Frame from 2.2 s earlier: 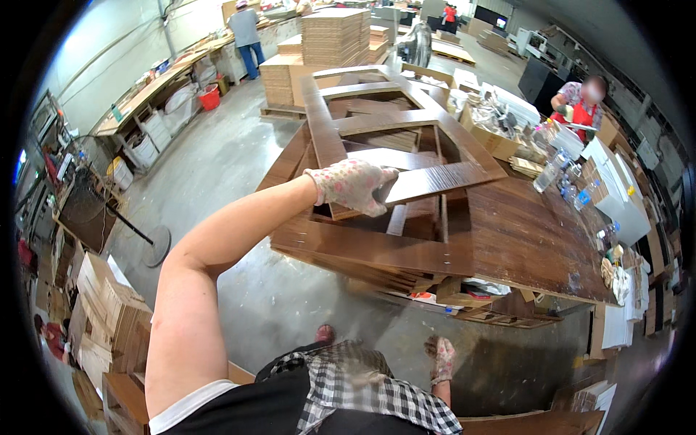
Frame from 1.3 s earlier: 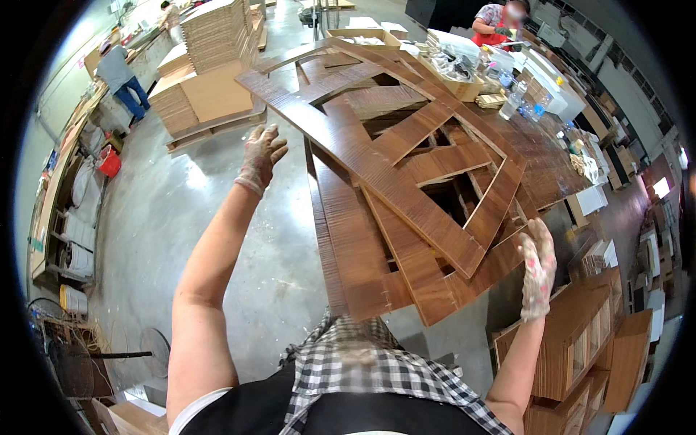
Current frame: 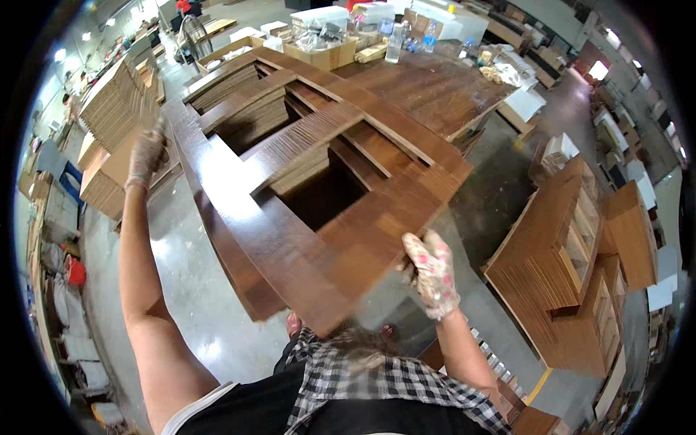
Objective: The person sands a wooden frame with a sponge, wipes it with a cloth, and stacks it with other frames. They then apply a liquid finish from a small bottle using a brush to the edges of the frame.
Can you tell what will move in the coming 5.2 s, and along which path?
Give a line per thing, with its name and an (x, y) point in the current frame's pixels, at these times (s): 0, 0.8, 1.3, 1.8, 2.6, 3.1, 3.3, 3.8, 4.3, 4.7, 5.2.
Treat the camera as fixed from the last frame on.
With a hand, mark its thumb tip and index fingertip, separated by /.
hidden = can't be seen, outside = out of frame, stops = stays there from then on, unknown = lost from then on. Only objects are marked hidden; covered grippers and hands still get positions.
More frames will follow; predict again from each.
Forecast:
dark brown wooden frame: (288, 158) (287, 142) (314, 126) (300, 149) (295, 148) (310, 134) (319, 123) (319, 112) (317, 114) (323, 115) (327, 115)
dark brown wooden frame: (299, 163) (296, 149) (302, 147) (297, 164) (296, 161) (297, 160) (297, 156) (295, 150) stops
left hand: (164, 121)/(165, 144) (195, 299)/(182, 279) (378, 206)/(337, 202) (392, 195)/(363, 195) (396, 203)/(369, 195) (388, 203)/(368, 195) (397, 194)/(373, 184) (386, 153)/(368, 159) (376, 151)/(365, 155) (378, 149)/(366, 152) (381, 135)/(375, 143)
right hand: (404, 237)/(405, 246) (427, 116)/(408, 117) (410, 152)/(396, 122) (382, 133)/(369, 99) (383, 132)/(372, 119) (381, 126)/(363, 122) (381, 120)/(359, 119) (384, 127)/(373, 131) (380, 130)/(372, 134) stops

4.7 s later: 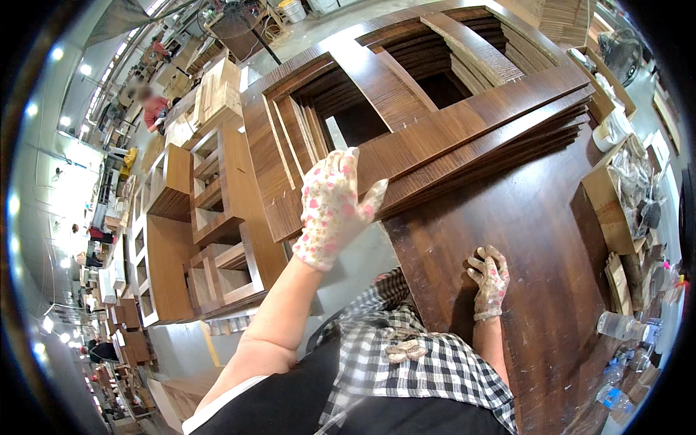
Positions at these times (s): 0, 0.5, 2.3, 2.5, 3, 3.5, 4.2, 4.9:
dark brown wooden frame: (391, 92) (390, 96) (384, 106) (382, 100) (392, 95) (390, 87) (402, 85) (404, 91)
dark brown wooden frame: (406, 96) (406, 96) (406, 96) (391, 112) (391, 104) (385, 94) stops
left hand: (375, 181)/(355, 152) (386, 182)/(367, 167) (266, 183)/(266, 173) (278, 185)/(285, 174) (290, 167)/(289, 157) (274, 151)/(286, 154) (276, 155)/(287, 151) (277, 126)/(244, 105)
right hand: (489, 258)/(488, 248) (494, 256)/(494, 248) (373, 252)/(364, 213) (484, 198)/(485, 182) (471, 167)/(459, 168) (445, 152)/(433, 167) (416, 83)/(433, 73) (400, 87)/(422, 79)

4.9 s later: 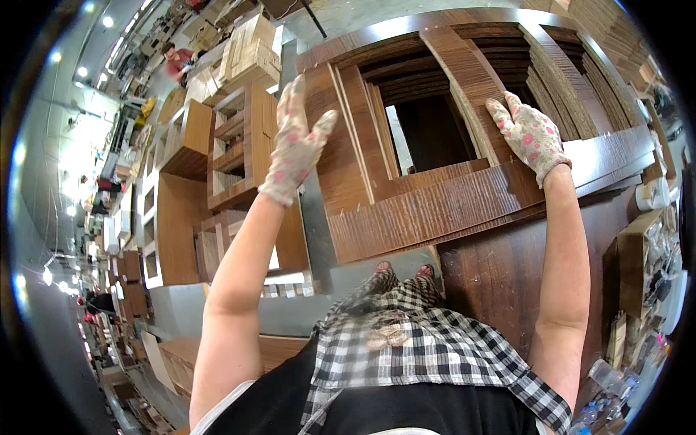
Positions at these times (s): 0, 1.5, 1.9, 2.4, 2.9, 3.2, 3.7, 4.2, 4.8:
dark brown wooden frame: (478, 98) (504, 103) (495, 107) (494, 112) (502, 86) stops
left hand: (341, 116)/(297, 80) (364, 205)/(348, 148) (374, 280)/(327, 186) (360, 208)/(318, 142) (359, 295)/(377, 273) (376, 356)/(395, 347) outside outside outside
right hand: (491, 104)/(509, 98) (516, 115)/(533, 101) (511, 110)/(531, 102) (506, 107)/(527, 100) (575, 157)/(596, 134) (514, 328)/(526, 309) (492, 425)/(498, 416) outside outside

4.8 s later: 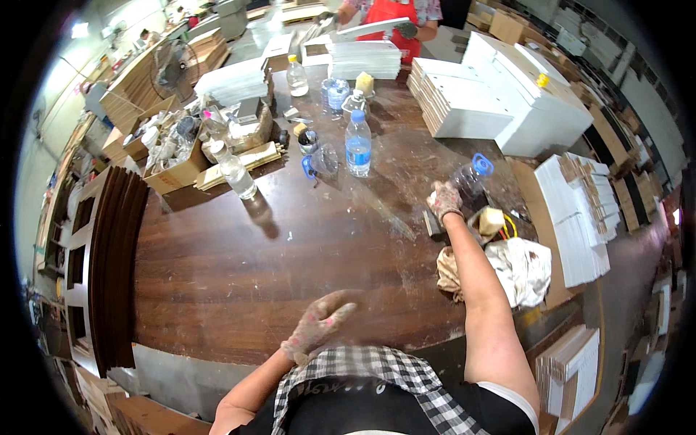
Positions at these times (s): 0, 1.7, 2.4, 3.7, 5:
small white bottle: (440, 194) (374, 284) (369, 303) (355, 315) (325, 372)
white bottle cap: hidden (382, 284) (374, 304) (388, 286) (388, 286)
crumpled tan cloth: (450, 272) (450, 272) (450, 272) (495, 241) (401, 267)
thin metal scraper blade: hidden hidden hidden (523, 268) (405, 322)
left hand: (353, 307)/(360, 297) (365, 307)/(367, 292) (347, 344)/(364, 324) (355, 333)/(355, 319) (351, 375)/(344, 359)
right hand: (428, 200)/(434, 187) (372, 301)/(370, 287) (369, 339)/(365, 333) (511, 259)/(514, 253) (411, 333)/(408, 326)

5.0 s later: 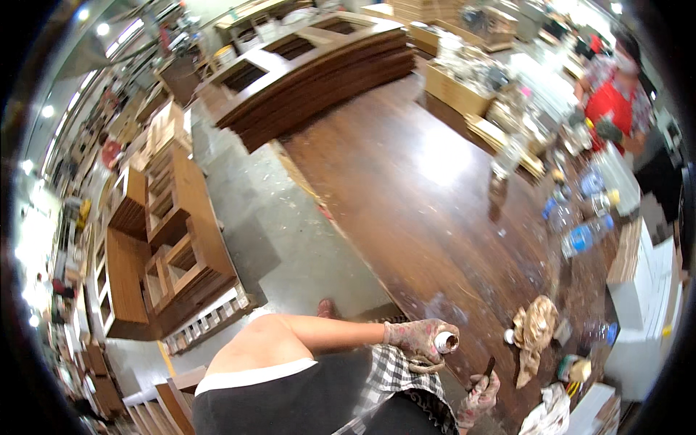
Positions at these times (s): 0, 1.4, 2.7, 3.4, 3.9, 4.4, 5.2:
small white bottle: (445, 343) (198, 145) (200, 163) (204, 168) (201, 157) (202, 165) (203, 164)
thin metal scraper blade: (489, 368) (242, 72) (207, 145) (207, 142) (206, 146) (203, 149) (200, 146)
left hand: (439, 361)/(448, 346) (206, 146)/(203, 136) (189, 155)/(209, 164) (210, 166)/(213, 163) (191, 151)/(208, 157) (194, 159)/(210, 165) (202, 163)/(207, 162)
right hand: (483, 379)/(485, 372) (246, 74)/(237, 75) (220, 143)/(213, 137) (220, 141)/(214, 137) (216, 147)/(211, 140) (211, 151)/(207, 147) (207, 150)/(201, 145)

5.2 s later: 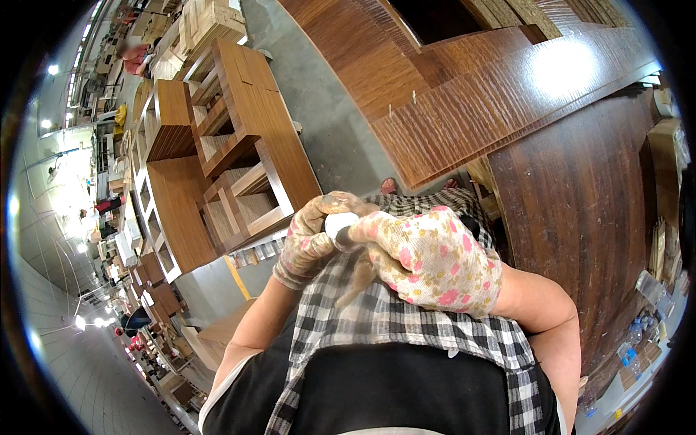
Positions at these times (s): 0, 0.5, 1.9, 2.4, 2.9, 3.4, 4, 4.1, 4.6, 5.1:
small white bottle: (341, 229) (338, 234) (355, 203) (355, 195) (361, 198) (361, 194) (367, 189) stops
thin metal scraper blade: (346, 235) (355, 242) (418, 159) (408, 148) (405, 148) (406, 153) (442, 79) (436, 74) (438, 76) (431, 78)
left hand: (344, 241)/(345, 211) (330, 248)/(346, 207) (340, 212)/(369, 179) (337, 204)/(367, 174) (342, 204)/(372, 174) (342, 203)/(373, 170) (349, 199)/(375, 169) (349, 199)/(374, 169) (349, 197)/(376, 162) (352, 193)/(374, 162)
right hand: (375, 256)/(352, 238) (384, 246)/(367, 234) (460, 191)/(435, 153) (458, 183)/(424, 145) (457, 181)/(422, 142) (457, 177)/(432, 143) (494, 102)/(464, 67) (490, 97)/(459, 63) stops

